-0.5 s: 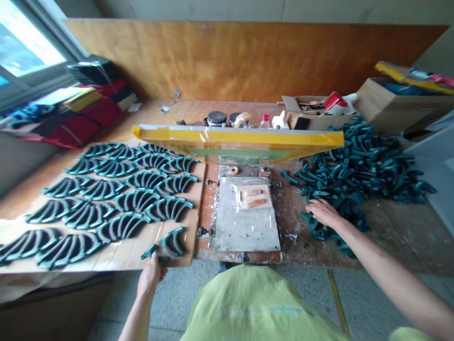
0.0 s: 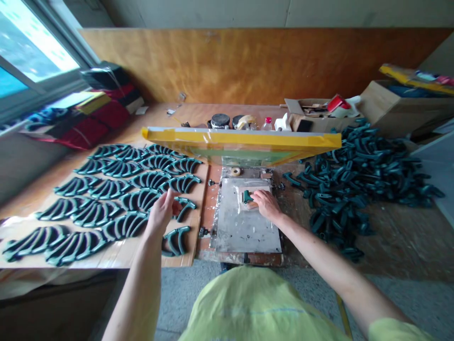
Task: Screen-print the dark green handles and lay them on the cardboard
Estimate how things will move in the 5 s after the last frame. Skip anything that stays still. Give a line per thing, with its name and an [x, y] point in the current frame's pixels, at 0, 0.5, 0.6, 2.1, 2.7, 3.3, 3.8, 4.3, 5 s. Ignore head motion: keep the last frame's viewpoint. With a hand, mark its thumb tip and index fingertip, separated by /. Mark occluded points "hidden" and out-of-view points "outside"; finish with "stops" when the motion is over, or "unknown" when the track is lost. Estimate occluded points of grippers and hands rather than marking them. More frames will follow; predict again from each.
screen-printing frame with green mesh: [241, 149] [242, 207] [242, 216] [244, 194] [235, 148] [235, 148] [235, 148] [235, 148] [241, 215]
small wooden squeegee: hidden [249, 161] [249, 161] [249, 161] hidden hidden hidden hidden [249, 171]
dark green handle: [252, 197] hidden hidden hidden [219, 221] [150, 253] [149, 247] stops
dark green handle: hidden hidden hidden hidden hidden [315, 217] [260, 199] [256, 196] hidden
left hand: [172, 192]/[180, 194] [186, 195]/[201, 194] [200, 211]/[203, 204] [179, 181]/[198, 182] [221, 222]/[227, 226] [157, 248]/[159, 262] [154, 248]/[159, 259] [159, 161]/[177, 159] [212, 220]/[207, 211]
right hand: [254, 201]/[250, 200] [274, 182]/[270, 177] [269, 177]/[266, 168] [272, 169]/[272, 164] [232, 226]/[228, 225] [317, 221]/[307, 215] [262, 201]/[259, 198] [243, 212]/[238, 200] [253, 175]/[249, 168]

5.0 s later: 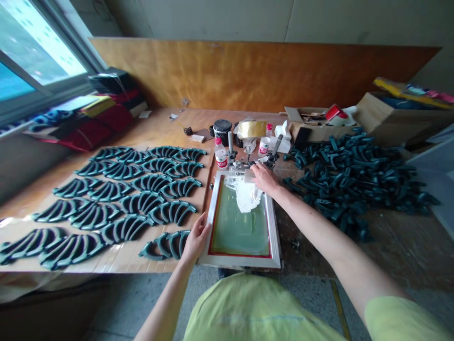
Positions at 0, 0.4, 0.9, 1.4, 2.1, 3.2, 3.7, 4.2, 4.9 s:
screen-printing frame with green mesh: [242, 220] [241, 221] [242, 221] [244, 186] [267, 153] hidden hidden [274, 178] [239, 223]
small wooden squeegee: [250, 175] [256, 201] [253, 185] [253, 168] stops
dark green handle: hidden hidden hidden [253, 205] [213, 226] hidden hidden hidden [140, 251]
clear plastic bottle with red cap: [265, 143] [265, 143] [265, 143] [265, 143] [265, 143] [265, 143] [282, 126] [303, 113] [249, 195]
left hand: [213, 224]/[207, 215] [212, 224]/[209, 217] [210, 223]/[206, 215] [181, 176]/[197, 177] [208, 230]/[217, 235] unknown
right hand: [254, 180]/[250, 173] [263, 202]/[257, 206] [253, 191]/[248, 183] [271, 190]/[273, 191] [227, 241]/[220, 236] [289, 171]/[287, 168] [261, 143]/[268, 135] [277, 134]/[285, 125] [285, 199]/[279, 181]

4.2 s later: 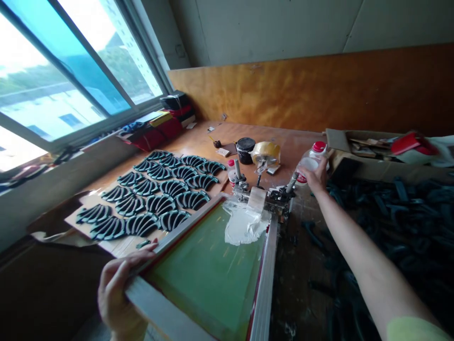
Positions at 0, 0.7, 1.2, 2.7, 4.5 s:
screen-printing frame with green mesh: [211, 270] [206, 277] [210, 273] [212, 268] [213, 267]
clear plastic bottle with red cap: [310, 162] [272, 247] [267, 240] [270, 230] [277, 230]
left hand: [130, 270]/[140, 263] [167, 280]/[169, 277] [175, 280]/[175, 276] [178, 277]/[177, 276] [178, 278]/[179, 277]
right hand: [299, 165]/[315, 155] [287, 260]/[286, 230] [285, 256]/[281, 232] [280, 246]/[276, 222] [283, 248]/[277, 223]

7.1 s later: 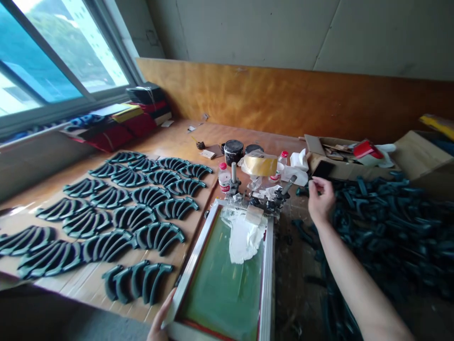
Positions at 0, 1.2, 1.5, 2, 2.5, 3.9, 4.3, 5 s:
small wooden squeegee: [253, 216] [259, 234] [254, 224] [258, 220] [253, 232] [255, 230] [253, 229] [252, 233]
right hand: [307, 184]/[308, 177] [263, 235]/[262, 235] [259, 227]/[258, 227] [263, 223]/[263, 224] [259, 237]/[261, 237] [265, 231]/[262, 233] [262, 231]/[259, 233] [262, 233]/[259, 236]

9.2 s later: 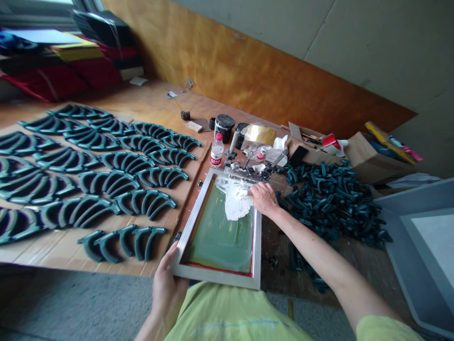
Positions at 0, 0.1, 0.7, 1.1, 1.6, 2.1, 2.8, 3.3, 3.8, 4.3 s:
right hand: [254, 196]/[251, 198] [253, 196]/[251, 199] [252, 196]/[249, 197] [260, 193]/[255, 195] [264, 192]/[258, 194] [255, 189]/[253, 190] [247, 191]/[251, 188] [253, 195]/[251, 197] [258, 197]/[255, 199] [259, 198]/[256, 201]

